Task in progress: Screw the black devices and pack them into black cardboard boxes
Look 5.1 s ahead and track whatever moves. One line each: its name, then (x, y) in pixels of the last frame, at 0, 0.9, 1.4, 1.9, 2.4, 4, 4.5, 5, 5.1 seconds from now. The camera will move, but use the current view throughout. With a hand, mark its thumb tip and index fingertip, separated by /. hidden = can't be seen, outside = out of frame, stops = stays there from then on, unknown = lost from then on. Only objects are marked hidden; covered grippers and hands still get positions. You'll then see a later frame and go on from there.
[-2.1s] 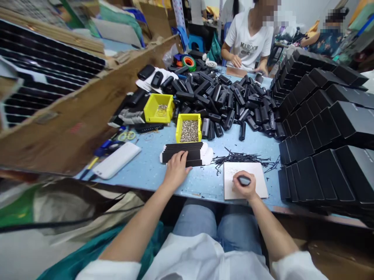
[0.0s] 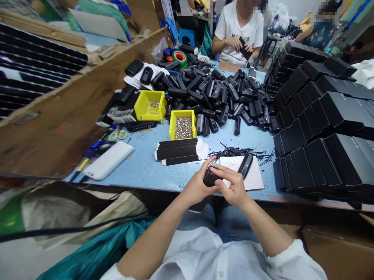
black plastic device: (246, 165) (242, 171) (225, 166) (191, 175) hidden hidden hidden hidden hidden
black plastic device: (237, 125) (237, 125) (237, 125) (237, 125) (237, 125) (237, 125) (238, 134) (236, 159) (236, 164)
black cardboard box: (209, 180) (198, 182) (200, 166) (193, 175) (200, 169) hidden hidden hidden hidden
black cardboard box: (178, 152) (178, 152) (178, 152) (178, 152) (178, 152) (180, 151) (182, 163) stops
left hand: (220, 187)/(216, 159) (200, 171)/(196, 157) (196, 163)/(197, 161) (200, 178)/(189, 166) (207, 175)/(196, 154) (181, 157)/(177, 148) (186, 133)/(187, 132) (191, 129)/(192, 128) (200, 141)/(201, 140)
right hand: (217, 181)/(211, 169) (249, 173)/(238, 166) (213, 178)/(224, 162) (208, 155)/(211, 154) (214, 150)/(213, 146) (290, 150)/(298, 138) (239, 137)/(236, 134) (232, 169)/(240, 154) (238, 163)/(232, 161)

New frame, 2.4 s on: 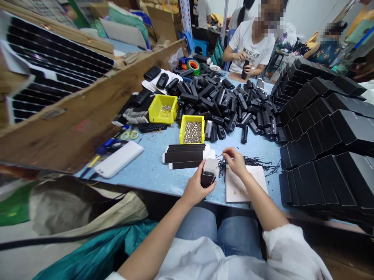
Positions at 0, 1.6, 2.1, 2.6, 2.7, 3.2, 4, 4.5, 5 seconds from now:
black plastic device: (244, 135) (244, 135) (245, 143) (242, 167) (242, 172) (235, 172) (215, 168) (223, 170) (234, 185)
black cardboard box: (185, 156) (188, 154) (188, 166) stops
left hand: (214, 181)/(205, 159) (189, 161)/(185, 151) (196, 137)/(196, 136) (201, 134)/(202, 133) (209, 146)/(210, 146) (228, 181)/(232, 178) (211, 178)/(209, 180) (171, 143)/(170, 145) (161, 114)/(161, 115)
right hand: (222, 156)/(220, 152) (303, 164)/(311, 152) (247, 145)/(243, 142) (239, 177)/(247, 162) (246, 172)/(238, 168) (242, 169)/(232, 166) (217, 171)/(220, 161) (223, 169)/(223, 166) (234, 185)/(230, 175)

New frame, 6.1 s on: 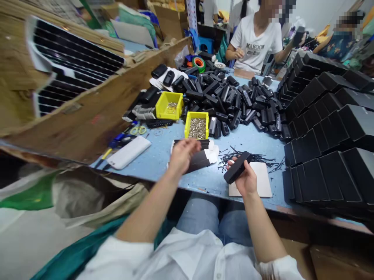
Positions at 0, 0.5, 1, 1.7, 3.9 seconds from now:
black plastic device: (237, 167) (252, 175) (251, 176) (248, 168) (206, 170)
black cardboard box: (198, 161) (198, 161) (198, 161) (205, 182) (206, 172)
left hand: (196, 142)/(197, 142) (234, 185)/(227, 181) (234, 186)/(226, 185) (214, 173)/(217, 174) (213, 177)/(204, 162)
right hand: (245, 162)/(238, 157) (259, 169)/(253, 163) (256, 170)/(251, 166) (242, 170)/(248, 159) (223, 148)/(225, 148)

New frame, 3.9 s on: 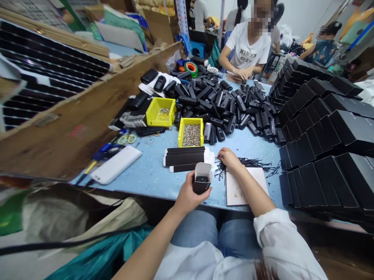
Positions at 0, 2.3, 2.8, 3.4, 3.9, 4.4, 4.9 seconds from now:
black plastic device: (220, 134) (220, 134) (221, 134) (260, 179) (254, 173) (253, 173) (248, 175)
left hand: (209, 187)/(199, 171) (184, 163)/(180, 152) (187, 168)/(186, 158) (193, 136)/(193, 137) (224, 178)/(222, 176) (227, 180)/(226, 179) (228, 184)/(222, 178)

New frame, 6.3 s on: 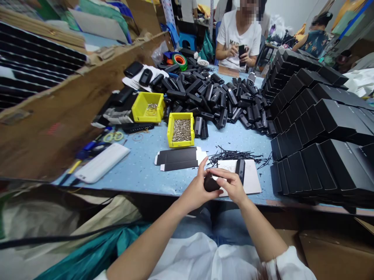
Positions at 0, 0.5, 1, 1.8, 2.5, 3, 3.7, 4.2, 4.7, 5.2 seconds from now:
black plastic device: (240, 170) (241, 177) (217, 173) (206, 174) hidden hidden hidden hidden hidden hidden
black plastic device: (205, 130) (205, 130) (205, 130) (205, 130) (205, 130) (205, 130) (219, 145) (214, 154) (233, 166) (238, 173)
black cardboard box: (211, 184) (191, 177) (191, 178) (204, 173) (207, 172) outside hidden hidden hidden hidden
left hand: (221, 190)/(207, 158) (183, 168)/(185, 164) (198, 185)/(186, 169) (210, 182)/(201, 159) (212, 175)/(201, 153) unknown
right hand: (215, 181)/(208, 172) (242, 180)/(236, 172) (205, 186)/(210, 163) (221, 165)/(222, 163) (206, 174)/(202, 164) outside (212, 140)/(218, 138) (221, 155)/(223, 147) (240, 158)/(236, 156) (236, 166)/(239, 162)

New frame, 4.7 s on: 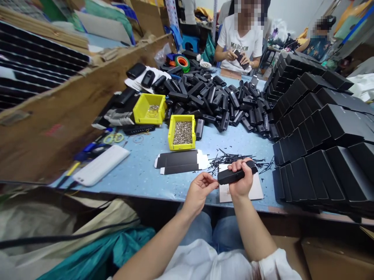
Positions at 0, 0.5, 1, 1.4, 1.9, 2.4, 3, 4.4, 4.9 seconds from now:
black plastic device: (237, 173) (240, 178) (241, 180) (241, 180) (240, 183) (230, 176) (197, 179) hidden hidden
black cardboard box: (180, 162) (182, 162) (200, 193) (208, 190) (196, 199) (207, 175) (197, 180) (208, 179) (308, 182)
left hand: (220, 183)/(213, 182) (183, 167)/(182, 157) (206, 207)/(206, 180) (215, 198)/(207, 171) (200, 182)/(196, 167) (203, 171)/(207, 168) (204, 185)/(193, 170) (216, 178)/(207, 158) (330, 169)/(316, 146)
right hand: (243, 164)/(238, 162) (238, 171)/(241, 166) (209, 194)/(212, 189) (216, 187)/(208, 175) (238, 192)/(226, 181) (220, 186)/(227, 165) (221, 149)/(224, 149) (208, 190)/(213, 166) unknown

